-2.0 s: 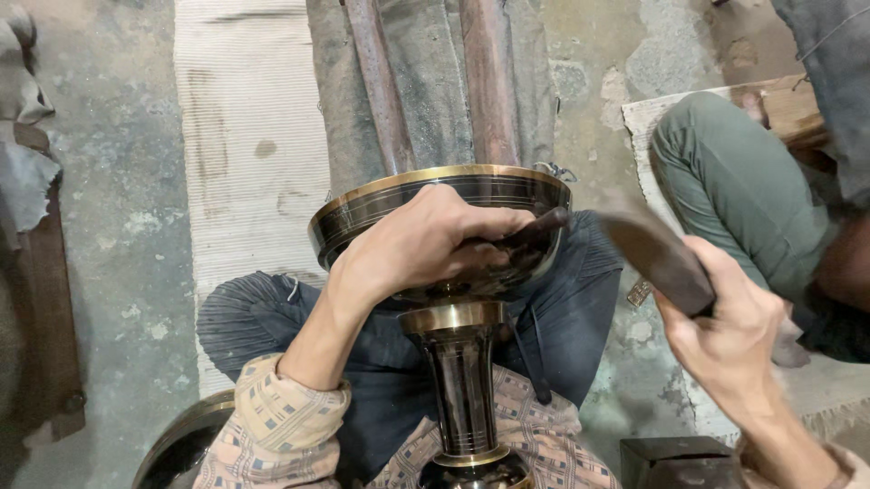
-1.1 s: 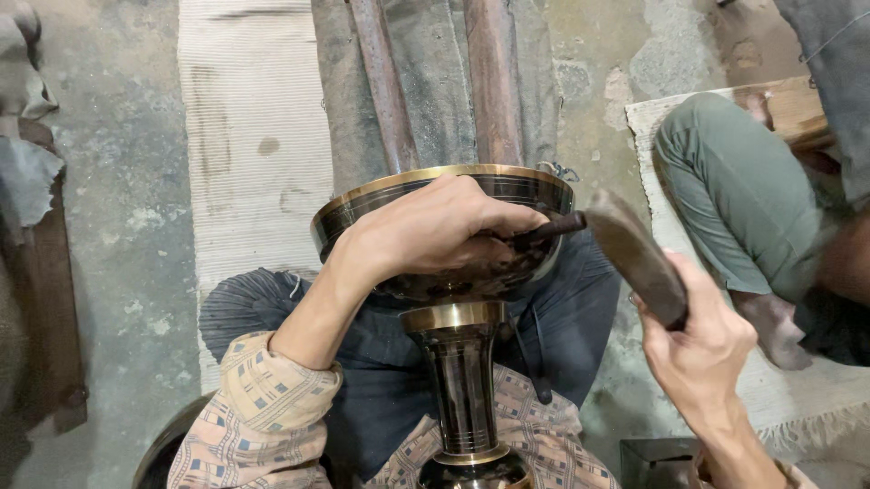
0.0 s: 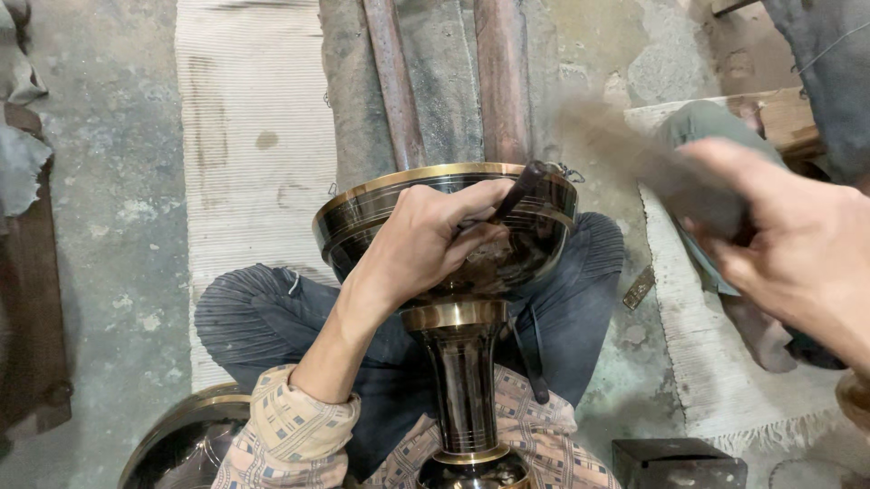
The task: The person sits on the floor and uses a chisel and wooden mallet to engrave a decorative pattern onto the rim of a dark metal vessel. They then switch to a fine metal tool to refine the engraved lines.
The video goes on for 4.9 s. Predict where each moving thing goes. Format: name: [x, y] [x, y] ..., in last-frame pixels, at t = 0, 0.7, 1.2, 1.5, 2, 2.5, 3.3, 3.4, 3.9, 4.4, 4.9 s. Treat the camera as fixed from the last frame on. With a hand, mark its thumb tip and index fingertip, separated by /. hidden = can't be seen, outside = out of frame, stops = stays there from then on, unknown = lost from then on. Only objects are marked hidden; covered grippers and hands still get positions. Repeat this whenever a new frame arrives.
small dark metal chisel: [514, 197] [511, 202] [468, 213] [474, 233] [503, 229] [524, 249] [548, 258] [542, 263] [540, 263] [528, 265] [526, 246]
flat wooden mallet stick: [673, 179] [728, 153] [617, 206] [619, 201] [638, 233] [639, 266] [706, 289] [631, 293] [655, 296] [752, 309] [725, 296]
left hand: [505, 231]/[520, 182] [500, 235]/[511, 193] [480, 241]/[464, 187] [485, 245]/[472, 215] [501, 254]/[520, 203] [505, 262]/[533, 224] [501, 271]/[545, 244] [507, 277]/[547, 250] [503, 277]/[539, 249] [495, 277]/[524, 250] [495, 269]/[517, 232]
right hand: [701, 211]/[703, 135] [709, 219]/[696, 151] [691, 226]/[645, 169] [690, 209]/[662, 135] [702, 257]/[682, 204] [680, 285]/[713, 242] [635, 306]/[664, 283] [634, 311]/[659, 282] [649, 301]/[671, 278] [654, 304]/[704, 273] [641, 305]/[679, 287]

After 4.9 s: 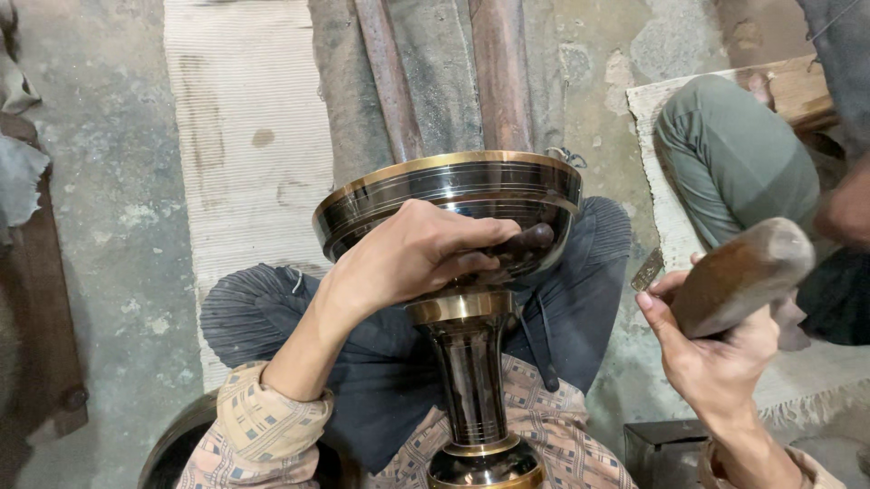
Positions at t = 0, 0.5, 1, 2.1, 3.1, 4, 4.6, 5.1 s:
small dark metal chisel: [523, 240] [526, 258] [358, 220] [342, 387] [390, 286] [540, 163] [544, 173] [462, 185]
flat wooden mallet stick: [734, 285] [632, 279] [668, 265] [596, 294] [650, 323] [599, 237] [699, 177] [648, 80]
left hand: [492, 265]/[513, 226] [498, 273]/[527, 245] [389, 239]/[386, 221] [350, 380]/[348, 374] [400, 292]/[408, 273] [525, 206]/[549, 144] [524, 216]/[554, 160] [488, 207]/[466, 168]
right hand: [646, 297]/[685, 276] [651, 295]/[672, 264] [621, 306]/[646, 281] [589, 325]/[621, 297] [649, 326]/[640, 323] [619, 274]/[633, 244] [709, 227]/[716, 185] [734, 141]/[733, 73]

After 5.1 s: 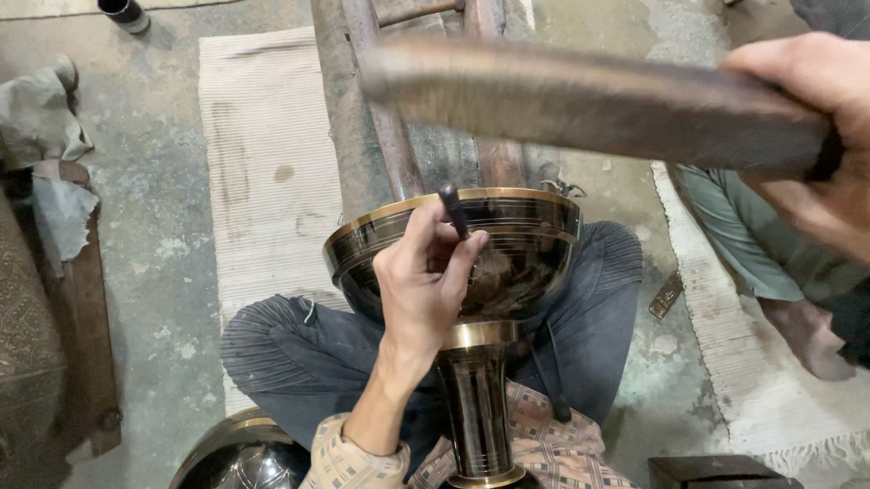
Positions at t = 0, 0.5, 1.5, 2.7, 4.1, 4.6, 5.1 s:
black brass-rimmed vessel with floral engraving: [464, 318] [464, 318] [464, 318] [464, 318] [481, 303] [504, 442] [355, 389]
small dark metal chisel: [455, 215] [432, 226] [467, 197] [364, 287] hidden hidden hidden
flat wooden mallet stick: [625, 109] [550, 85] [719, 85] [694, 299] [594, 440] stops
left hand: [482, 234]/[457, 199] [464, 231]/[432, 218] [489, 222]/[469, 177] [387, 283]/[388, 287] [494, 457]/[505, 450] outside [347, 415]/outside
right hand: [719, 161]/[705, 98] [678, 152]/[649, 85] [733, 178]/[729, 118] [652, 327]/[680, 315] [514, 393]/[491, 380] outside [648, 361]/[657, 298]

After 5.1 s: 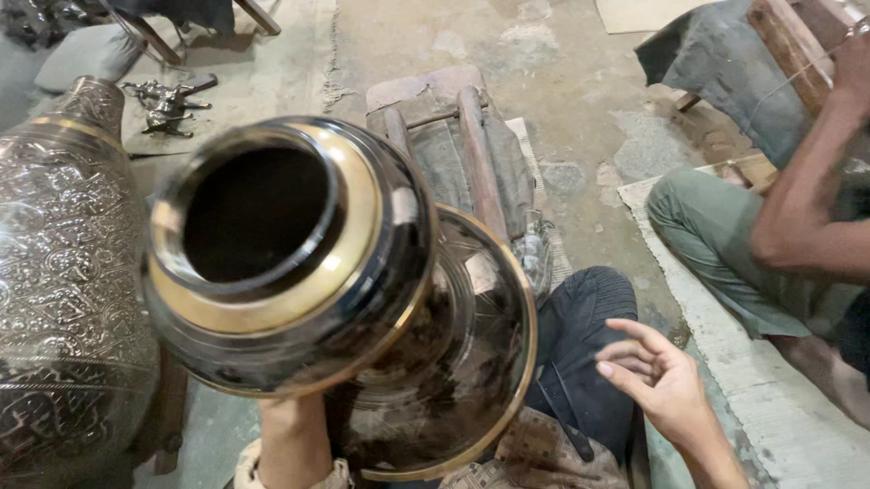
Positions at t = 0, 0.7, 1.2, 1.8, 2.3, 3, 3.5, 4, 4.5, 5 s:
black brass-rimmed vessel with floral engraving: [360, 319] [167, 167] [257, 199] [257, 210] [293, 219] stops
black brass-rimmed vessel with patterned border: [275, 481] [275, 481] [275, 481] [275, 481] [275, 481] outside outside [411, 383] [459, 327] [456, 342]
small dark metal chisel: hidden hidden hidden [220, 238] outside hidden hidden hidden hidden hidden
left hand: [353, 312]/[243, 310] [200, 129]/[56, 81] [262, 174]/[202, 163] [255, 223]/[214, 218] outside outside [293, 484]/[280, 487] [353, 453]/[339, 445] [461, 463]/[446, 463] [477, 451]/[475, 451]
right hand: [601, 367]/[606, 323] [575, 420]/[601, 371] [564, 403]/[579, 362] [561, 425]/[589, 377] [535, 391]/[553, 368] [558, 368]/[568, 343] [466, 377]/[459, 340] [573, 280]/[556, 270] [565, 238]/[586, 219] [539, 251]/[560, 232]

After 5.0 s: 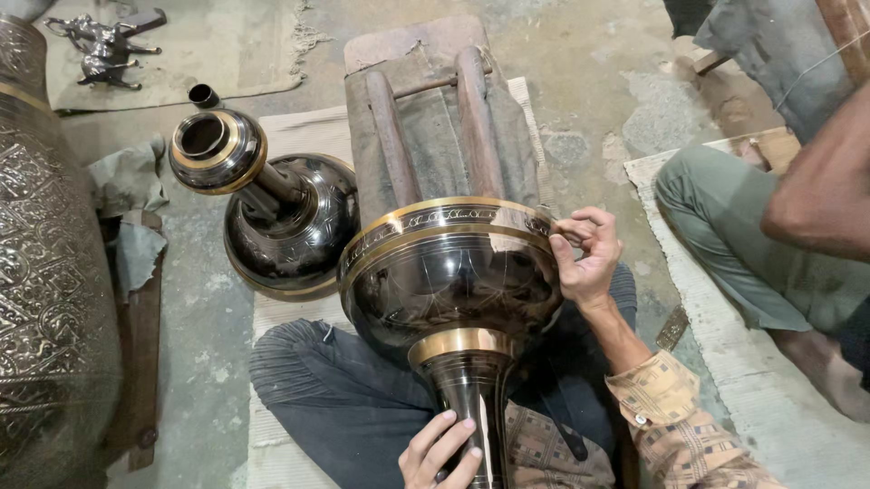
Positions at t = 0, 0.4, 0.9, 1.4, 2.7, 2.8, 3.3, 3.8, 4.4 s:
black brass-rimmed vessel with patterned border: [459, 334] [457, 321] [461, 323] [459, 341] [458, 320] [457, 319] [454, 342] [454, 337] [449, 319]
metal divider compass: [567, 421] [567, 421] [559, 404] [622, 406] [576, 310] [576, 309] [584, 319] [589, 328] [595, 313]
left hand: [478, 443]/[477, 446] [479, 436]/[475, 429] [479, 425]/[483, 425] [433, 433]/[445, 399] [503, 300]/[441, 234] [503, 300]/[441, 234] [407, 295]/[368, 266] [444, 276]/[396, 290] [503, 306]/[428, 240]
right hand: [552, 234]/[576, 213] [569, 249]/[578, 250] [546, 431]/[559, 377] [628, 382]/[615, 359] [551, 309]/[544, 267] [552, 309]/[543, 267] [551, 321]/[551, 270] [567, 323]/[559, 301] [564, 322]/[568, 274]

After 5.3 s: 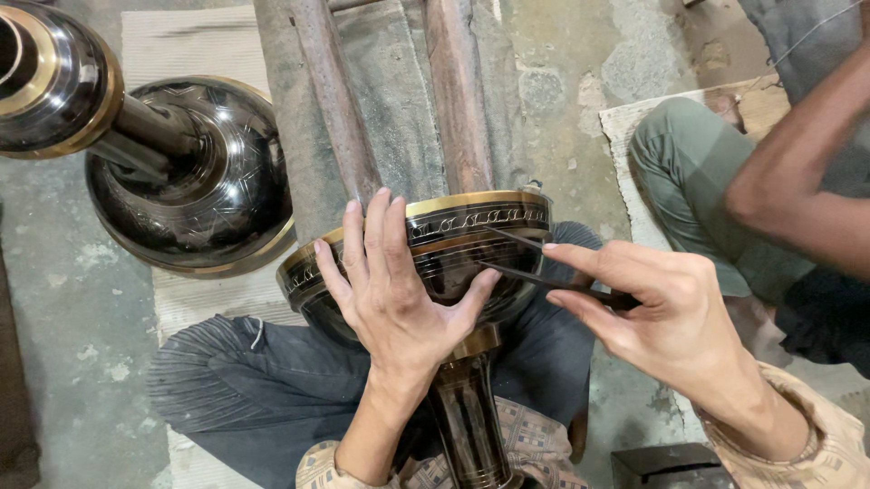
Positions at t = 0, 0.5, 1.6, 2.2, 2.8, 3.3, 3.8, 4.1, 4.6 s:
metal divider compass: [560, 272] [559, 273] [557, 273] [553, 272] [527, 274] [502, 289] [499, 291] [506, 301] [484, 289]
left hand: [491, 271]/[393, 201] [489, 273]/[396, 205] [491, 274]/[397, 206] [493, 274]/[399, 205] [424, 282]/[395, 209] [394, 254]/[395, 209] stops
right hand: [558, 300]/[554, 247] [557, 301]/[549, 249] [558, 301]/[543, 251] [559, 302]/[541, 252] [553, 305]/[513, 244] [541, 346]/[492, 278] [534, 355]/[492, 289] [552, 350]/[496, 290] [513, 354]/[481, 277]

